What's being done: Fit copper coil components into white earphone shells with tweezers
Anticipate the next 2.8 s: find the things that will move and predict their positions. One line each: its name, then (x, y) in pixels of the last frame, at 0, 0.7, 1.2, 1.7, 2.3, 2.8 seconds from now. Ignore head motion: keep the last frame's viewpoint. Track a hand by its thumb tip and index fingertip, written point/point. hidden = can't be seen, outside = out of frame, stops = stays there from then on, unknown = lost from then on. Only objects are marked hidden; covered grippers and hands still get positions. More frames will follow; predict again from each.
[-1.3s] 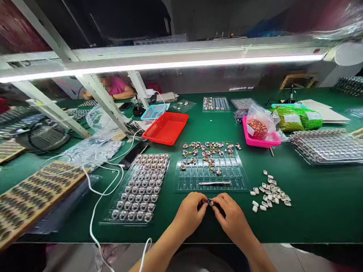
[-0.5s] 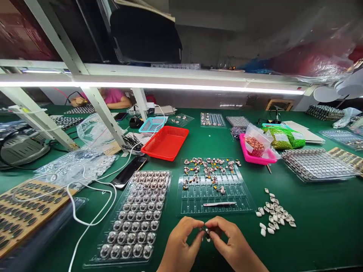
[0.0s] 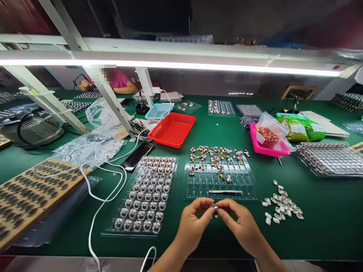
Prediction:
small silver earphone shell: (216, 212) (215, 217) (217, 221) (218, 216) stops
left hand: (215, 209)/(214, 205) (215, 214)/(213, 210) (217, 216)/(219, 215) (220, 214)/(221, 210) (218, 213)/(218, 210) (218, 215)/(216, 214)
right hand: (219, 210)/(215, 210) (221, 216)/(216, 219) (220, 215)/(216, 219) (225, 218)/(220, 214) (224, 218)/(220, 217) (222, 224)/(218, 219)

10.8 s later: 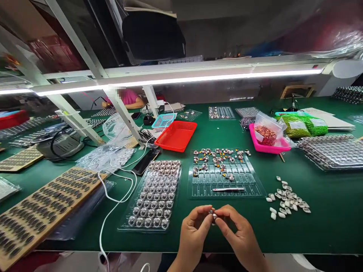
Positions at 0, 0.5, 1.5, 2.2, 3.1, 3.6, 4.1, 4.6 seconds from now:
left hand: (213, 216)/(213, 211) (210, 207)/(211, 205) (214, 208)/(215, 205) (215, 212)/(214, 210) (214, 212)/(214, 211) (210, 217)/(214, 214) (214, 212)/(215, 209) (216, 214)/(216, 209)
right hand: (218, 220)/(214, 219) (217, 212)/(212, 207) (219, 213)/(215, 209) (220, 214)/(216, 209) (218, 213)/(214, 215) (217, 215)/(213, 216) (220, 219)/(215, 212) (221, 217)/(217, 211)

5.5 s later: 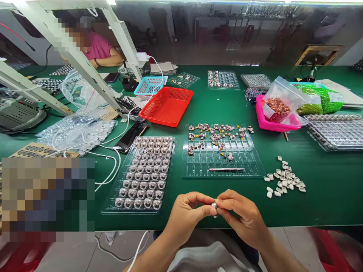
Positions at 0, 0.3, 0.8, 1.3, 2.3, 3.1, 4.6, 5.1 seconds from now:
small silver earphone shell: (215, 208) (216, 216) (216, 217) (218, 207) (216, 208) (215, 224) (217, 209) (217, 211)
left hand: (218, 210)/(214, 204) (223, 227)/(212, 207) (223, 225)/(213, 212) (221, 212)/(218, 207) (218, 210)/(218, 210) (220, 233)/(210, 218) (218, 214)/(217, 208) (217, 214)/(218, 211)
right hand: (220, 208)/(214, 209) (220, 216)/(215, 216) (220, 217)/(215, 220) (222, 209)/(219, 207) (221, 211)/(216, 211) (219, 225)/(216, 228) (221, 213)/(218, 210) (221, 215)/(218, 211)

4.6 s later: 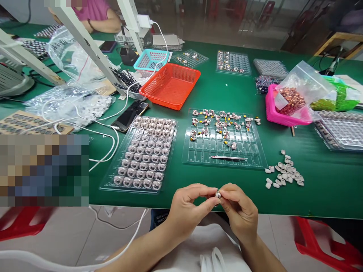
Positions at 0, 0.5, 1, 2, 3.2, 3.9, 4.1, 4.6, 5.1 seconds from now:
small silver earphone shell: (218, 195) (218, 197) (215, 199) (216, 204) (217, 197) (214, 199) (213, 204) stops
left hand: (220, 200)/(219, 194) (219, 200)/(220, 197) (220, 203)/(216, 197) (219, 209)/(214, 205) (217, 202)/(218, 198) (214, 202)/(215, 200) (217, 208)/(212, 202) (219, 214)/(210, 207) (218, 212)/(210, 207)
right hand: (222, 200)/(220, 196) (221, 201)/(220, 197) (221, 202)/(217, 200) (221, 206)/(218, 205) (220, 200)/(218, 199) (219, 203)/(215, 203) (219, 205)/(213, 205) (218, 209)/(214, 214) (218, 206)/(214, 211)

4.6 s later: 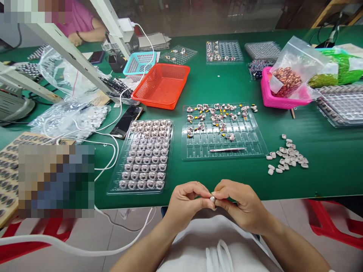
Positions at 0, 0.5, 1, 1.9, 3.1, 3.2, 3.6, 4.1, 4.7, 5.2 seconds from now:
small silver earphone shell: (213, 199) (213, 198) (212, 187) (217, 188) (214, 189) (214, 188) (215, 185) (216, 185) (216, 187) (217, 189)
left hand: (219, 205)/(210, 199) (218, 203)/(210, 199) (214, 185)/(210, 182) (214, 190)/(216, 188) (211, 185)/(216, 177) (211, 185)/(216, 178) (217, 185)/(217, 179) (217, 188)/(215, 184) (217, 191)/(217, 186) (218, 192)/(217, 188)
right hand: (218, 200)/(214, 205) (218, 197)/(214, 202) (218, 187)/(214, 187) (221, 187)/(217, 186) (221, 191)/(216, 188) (220, 191)/(216, 188) (222, 189)/(217, 186) (221, 187)/(217, 184) (221, 189)/(217, 187) (221, 194)/(218, 190)

